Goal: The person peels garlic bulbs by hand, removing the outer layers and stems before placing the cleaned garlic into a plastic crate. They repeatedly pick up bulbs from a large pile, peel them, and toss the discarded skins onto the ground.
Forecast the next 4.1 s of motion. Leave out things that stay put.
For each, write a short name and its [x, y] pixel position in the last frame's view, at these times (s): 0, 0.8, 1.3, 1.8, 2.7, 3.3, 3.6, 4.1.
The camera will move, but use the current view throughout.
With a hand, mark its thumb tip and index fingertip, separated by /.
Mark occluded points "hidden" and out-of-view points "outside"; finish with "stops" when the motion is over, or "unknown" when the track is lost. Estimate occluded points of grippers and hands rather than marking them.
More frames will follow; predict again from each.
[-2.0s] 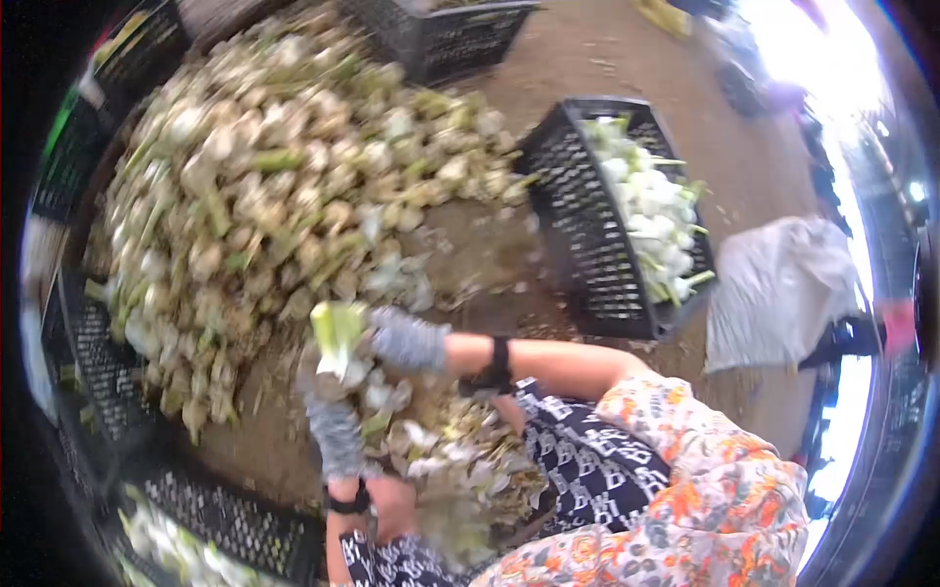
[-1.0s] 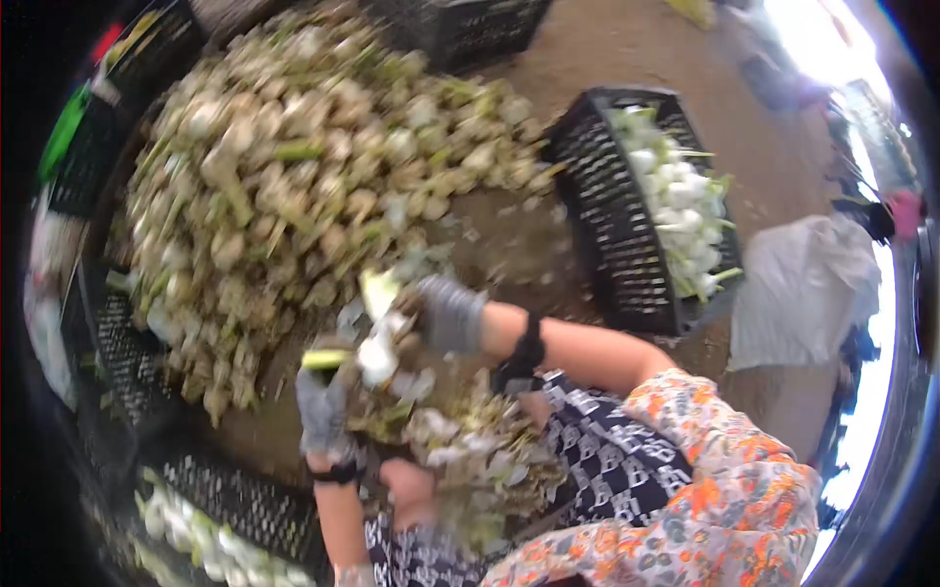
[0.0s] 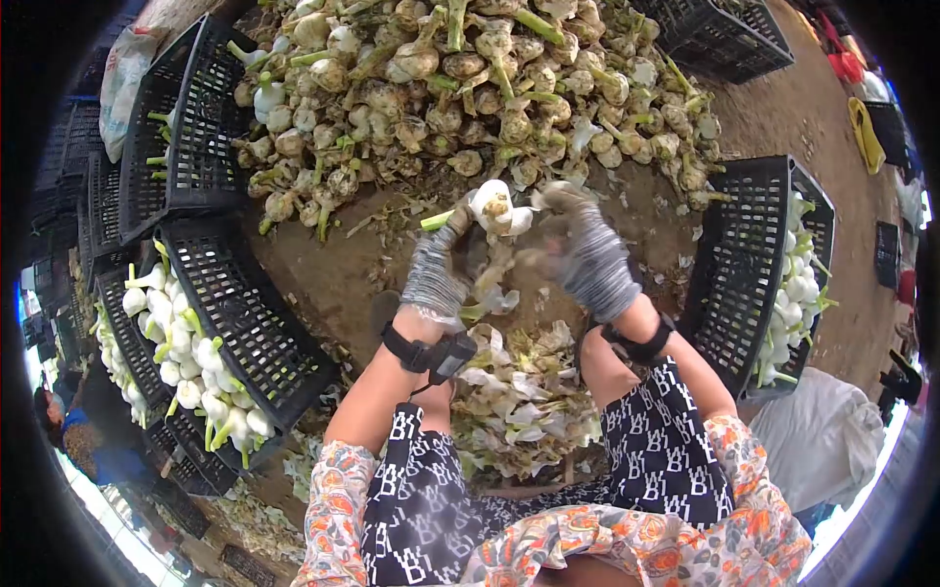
garlic bulb with green stem: [493, 207] [498, 234] [507, 238] [505, 244] [480, 235] [446, 235] [180, 199] hidden
left hand: [463, 207]/[480, 205] [482, 225]/[468, 224] [485, 232]/[475, 228] [491, 248]/[476, 233] [466, 246]/[448, 230] [404, 235]/[420, 232] [168, 213]/[188, 191] [354, 197]/[326, 171]
right hand: [533, 254]/[543, 208] [561, 216]/[561, 199] [560, 218]/[561, 203] [541, 216]/[535, 216] [536, 227]/[540, 209] [513, 234]/[508, 223] [515, 257]/[510, 250] [518, 262]/[510, 251]

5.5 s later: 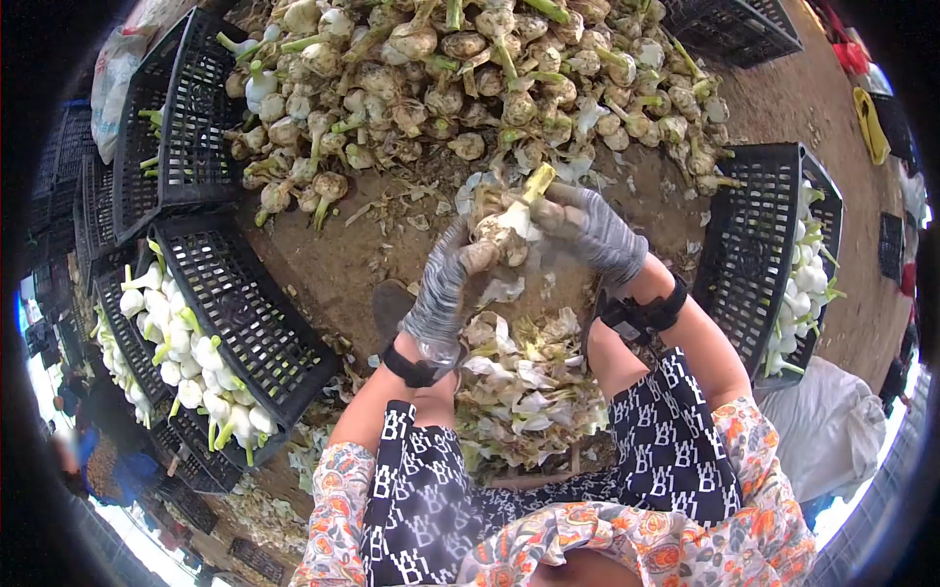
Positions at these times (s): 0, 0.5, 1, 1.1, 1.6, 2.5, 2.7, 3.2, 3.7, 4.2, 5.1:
garlic bulb with green stem: [504, 235] [499, 238] [500, 224] [494, 229] [506, 225] [526, 242] [529, 219] [545, 250] [495, 220] [450, 225] hidden
left hand: [491, 243]/[505, 213] [468, 208]/[508, 213] [492, 232]/[475, 194] [500, 231]/[483, 194] [467, 219]/[441, 185] [460, 241]/[484, 223] [478, 206]/[516, 200] [506, 242]/[521, 216] [468, 219]/[475, 196] [411, 227]/[436, 215] [350, 180]/[324, 171]
right hand: [532, 218]/[525, 206] [541, 235]/[529, 212] [544, 220]/[529, 211] [541, 233]/[528, 224] [555, 231]/[538, 214] [595, 200]/[534, 188] [602, 178]/[552, 171] [589, 192]/[554, 190] [535, 254]/[542, 214] [508, 220]/[501, 208] [500, 267]/[508, 244]

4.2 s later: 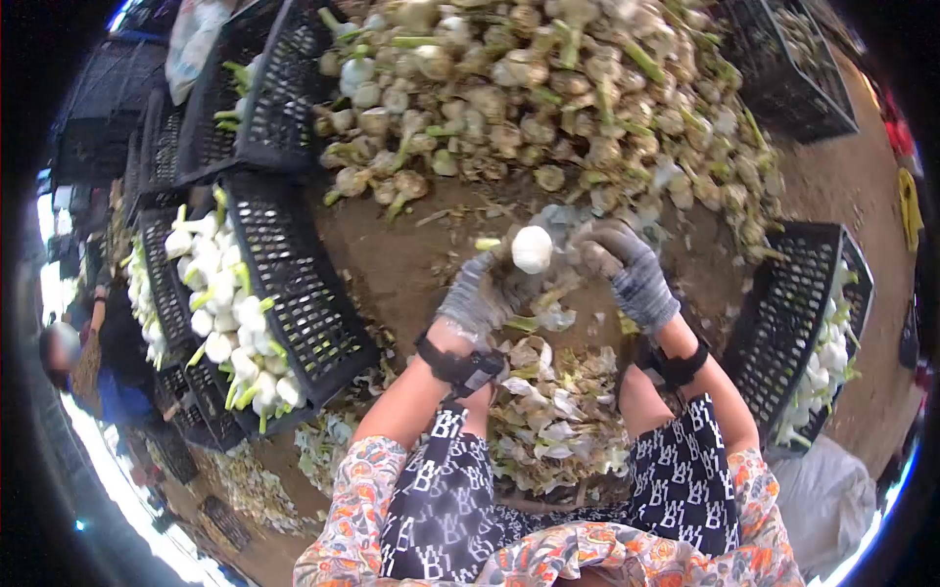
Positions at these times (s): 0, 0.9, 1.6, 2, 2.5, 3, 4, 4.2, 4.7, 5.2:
garlic bulb with green stem: [410, 185] [419, 180] [575, 255] [568, 258] [586, 275] [599, 308] [566, 258] [557, 252] [541, 249] [213, 115]
left hand: [497, 242]/[520, 236] [435, 184]/[410, 169] [555, 248]/[575, 240] [531, 226]/[581, 258] [599, 271]/[586, 247] [594, 295]/[587, 289] [546, 243]/[571, 245] [525, 246]/[541, 247] [501, 238]/[524, 236] [328, 170]/[327, 159]
right hand: [590, 256]/[584, 243] [565, 296]/[574, 277] [604, 250]/[601, 232] [615, 276]/[607, 254] [619, 281]/[607, 255] [629, 232]/[607, 244] [679, 232]/[658, 212] [604, 264]/[616, 229] [584, 255]/[584, 242] [579, 299]/[578, 298]

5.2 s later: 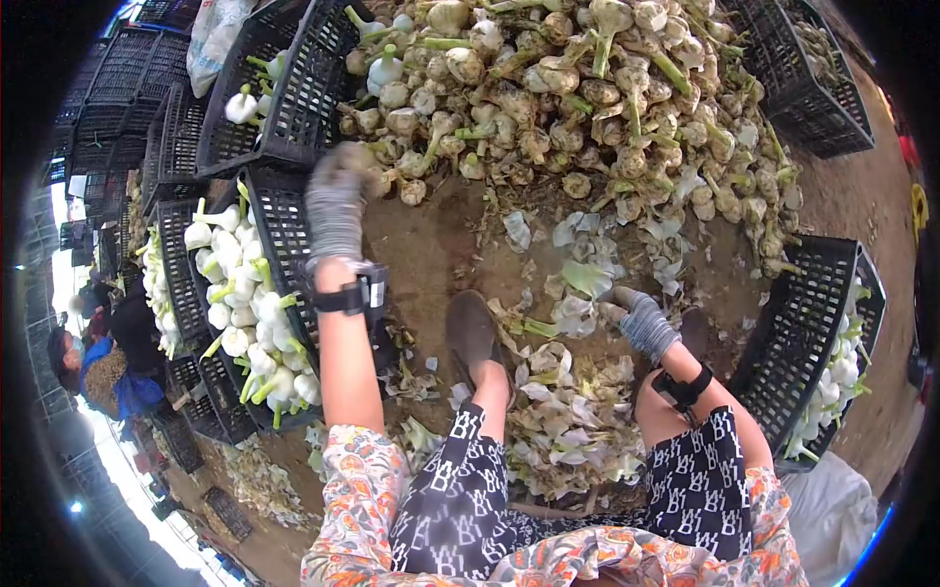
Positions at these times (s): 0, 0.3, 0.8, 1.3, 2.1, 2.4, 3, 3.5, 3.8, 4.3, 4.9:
small garlic bulb with green stem: [413, 191] [424, 193] [595, 286] [598, 279] [594, 270] [605, 291] [592, 262] [712, 275] hidden hidden hidden
garlic bulb with long green stem: hidden hidden hidden hidden hidden hidden hidden hidden hidden [486, 181] [614, 272]
left hand: [358, 168]/[357, 158] [436, 199]/[416, 182] [586, 303]/[589, 265] [601, 306]/[591, 254] [589, 268]/[584, 247] [599, 296]/[602, 280] [570, 256]/[585, 248] [564, 254]/[549, 226] [454, 137]/[419, 115] [479, 171]/[481, 169] [628, 303]/[612, 247]
right hand: [602, 307]/[601, 306] [593, 312]/[593, 305] [605, 271]/[603, 256] [621, 267]/[611, 265] [622, 284]/[613, 276] [652, 264]/[639, 263] [669, 280]/[664, 248] [737, 279]/[705, 266] [851, 370]/[841, 333] [631, 289]/[630, 259] [638, 267]/[628, 260]

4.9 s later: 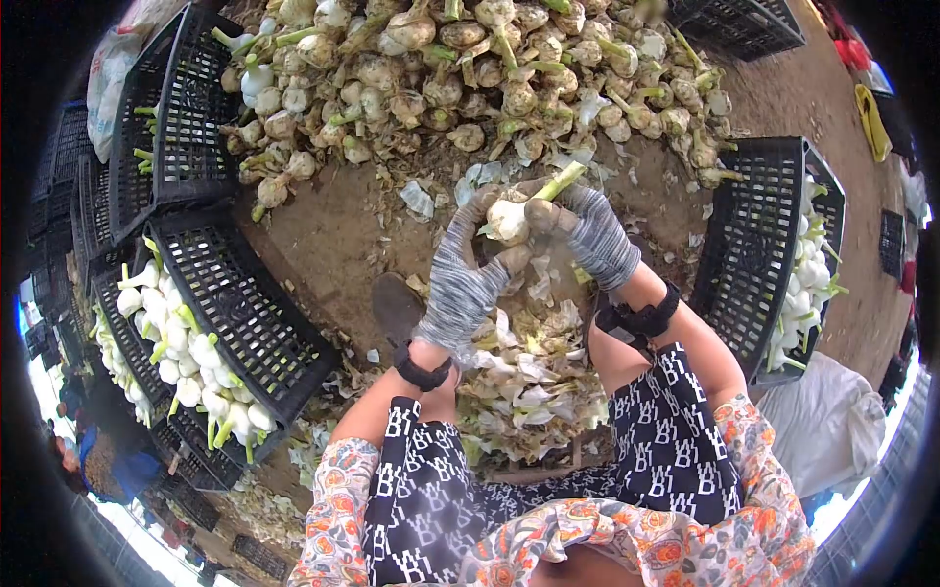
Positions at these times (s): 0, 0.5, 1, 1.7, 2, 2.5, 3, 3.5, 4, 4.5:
garlic bulb with long green stem: [507, 222] [496, 222] [515, 227] [500, 220] [499, 225] [515, 243] [505, 222] [505, 214] [512, 234] [517, 235]
left hand: [527, 252]/[498, 194] [472, 193]/[513, 225] [530, 227]/[513, 203] [471, 207]/[485, 186] [467, 214]/[486, 191] [489, 229]/[495, 190] [471, 216]/[484, 190] [475, 205]/[474, 196] [488, 208]/[478, 196] [493, 217]/[481, 201]
right hand: [533, 208]/[524, 203] [539, 233]/[531, 214] [547, 225]/[538, 204] [564, 311]/[548, 306] [568, 250]/[558, 216] [542, 220]/[533, 217] [564, 291]/[545, 277] [556, 212]/[551, 201] [533, 220]/[535, 213] [548, 212]/[536, 212]

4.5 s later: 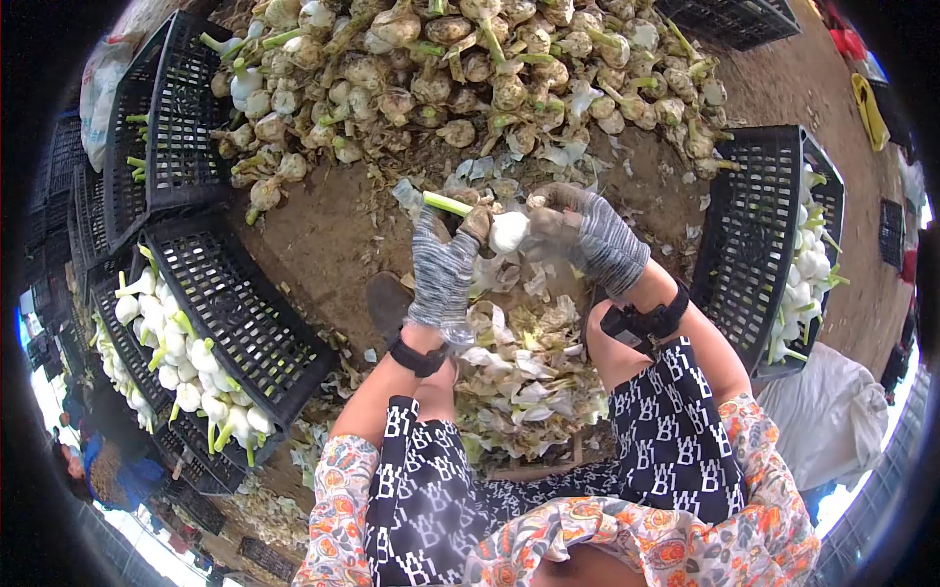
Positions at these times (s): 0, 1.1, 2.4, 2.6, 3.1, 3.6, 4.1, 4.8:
left hand: [483, 213]/[471, 197] [474, 221]/[468, 190] [517, 213]/[502, 194] [525, 213]/[512, 198] [532, 264]/[497, 196] [476, 221]/[498, 195] [457, 202]/[470, 190] [495, 224]/[497, 198]
right hand: [538, 206]/[527, 207] [554, 223]/[550, 206] [499, 243]/[498, 214] [506, 242]/[503, 215] [538, 211]/[532, 211] [538, 229]/[530, 215] [548, 233]/[539, 225] [567, 218]/[553, 200]

